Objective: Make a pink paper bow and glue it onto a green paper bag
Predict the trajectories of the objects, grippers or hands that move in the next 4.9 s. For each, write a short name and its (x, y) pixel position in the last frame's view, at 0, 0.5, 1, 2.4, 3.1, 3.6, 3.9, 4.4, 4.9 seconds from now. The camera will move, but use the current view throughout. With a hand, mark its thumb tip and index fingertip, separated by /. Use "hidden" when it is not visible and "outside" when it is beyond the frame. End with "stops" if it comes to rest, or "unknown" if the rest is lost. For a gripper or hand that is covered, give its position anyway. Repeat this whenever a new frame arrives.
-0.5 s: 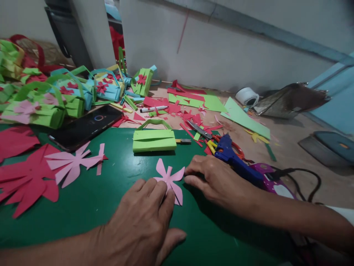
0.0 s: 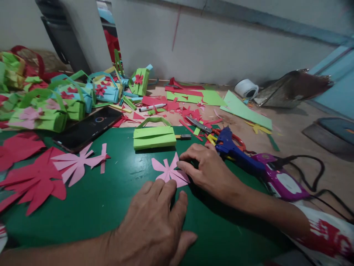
pink paper bow cutout: (169, 171) (167, 170) (168, 171) (175, 175) stops
left hand: (190, 231)/(187, 199) (184, 230)/(181, 202) (179, 223)/(178, 206) (175, 208)/(173, 191) stops
right hand: (178, 162)/(179, 166) (176, 159)/(175, 165) (177, 156)/(176, 163) (185, 160)/(180, 167) (182, 162)/(179, 168) (181, 171)/(178, 172) (181, 173)/(176, 172) (181, 175)/(176, 175) (182, 174)/(178, 177)

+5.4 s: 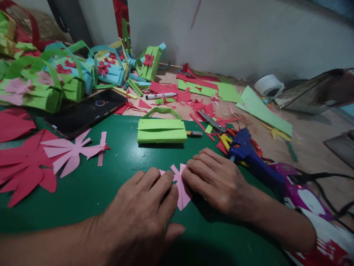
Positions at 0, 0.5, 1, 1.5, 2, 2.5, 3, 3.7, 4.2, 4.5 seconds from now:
pink paper bow cutout: (179, 179) (179, 178) (181, 181) (182, 183) (182, 183) (185, 181) (183, 184) (185, 179) (185, 175) (185, 175)
left hand: (177, 216)/(176, 194) (177, 214)/(177, 192) (175, 187)/(180, 182) (161, 168)/(173, 181) (169, 172)/(175, 180) (164, 171)/(174, 180) (170, 172)/(177, 179) (166, 173)/(175, 180) (163, 179)/(179, 181) (162, 179)/(180, 180)
right hand: (190, 178)/(185, 179) (191, 177)/(187, 181) (191, 178)/(186, 179) (188, 177)/(186, 178) (197, 171)/(187, 178) (208, 173)/(202, 174) (197, 175)/(185, 170) (199, 174)/(199, 178) (208, 156)/(199, 161) (210, 153)/(204, 158)

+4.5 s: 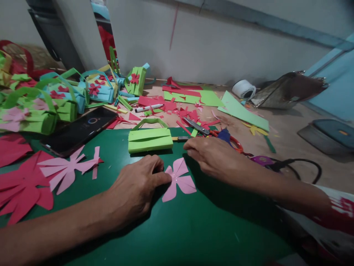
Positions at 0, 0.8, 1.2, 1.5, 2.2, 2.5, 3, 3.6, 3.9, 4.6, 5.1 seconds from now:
left hand: (154, 184)/(171, 182) (156, 184)/(169, 185) (157, 184)/(170, 185) (157, 183)/(170, 183) (160, 176)/(169, 180) stops
right hand: (195, 154)/(191, 159) (179, 161)/(180, 165) (182, 166)/(171, 171) (176, 161)/(166, 166) (181, 172)/(178, 174) (183, 176)/(178, 176) (183, 176)/(182, 179) (187, 179)/(181, 183) (187, 180)/(184, 182) (183, 175)/(183, 176) (187, 174)/(183, 177)

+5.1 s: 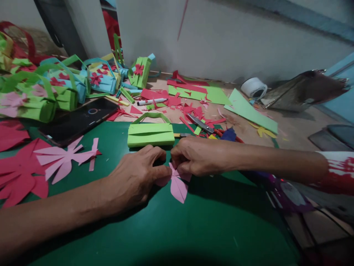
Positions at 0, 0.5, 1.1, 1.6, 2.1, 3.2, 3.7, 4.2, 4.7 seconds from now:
left hand: (159, 174)/(169, 177) (159, 174)/(169, 177) (159, 176)/(168, 178) (161, 176)/(171, 178) (159, 175)/(170, 178) (162, 172)/(177, 170) (160, 171)/(173, 172) (161, 174)/(171, 178) (158, 162)/(169, 157)
right hand: (187, 172)/(182, 175) (188, 173)/(180, 174) (187, 173)/(181, 175) (187, 173)/(181, 175) (188, 167)/(183, 170) (194, 180)/(179, 179) (189, 182)/(182, 181) (189, 180)/(182, 180) (184, 179)/(180, 181)

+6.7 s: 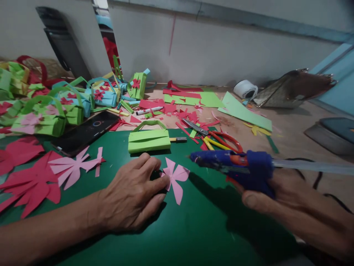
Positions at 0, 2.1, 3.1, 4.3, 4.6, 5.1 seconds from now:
blue hot glue gun: hidden (215, 183) (220, 188) (225, 147) (226, 140) (223, 154)

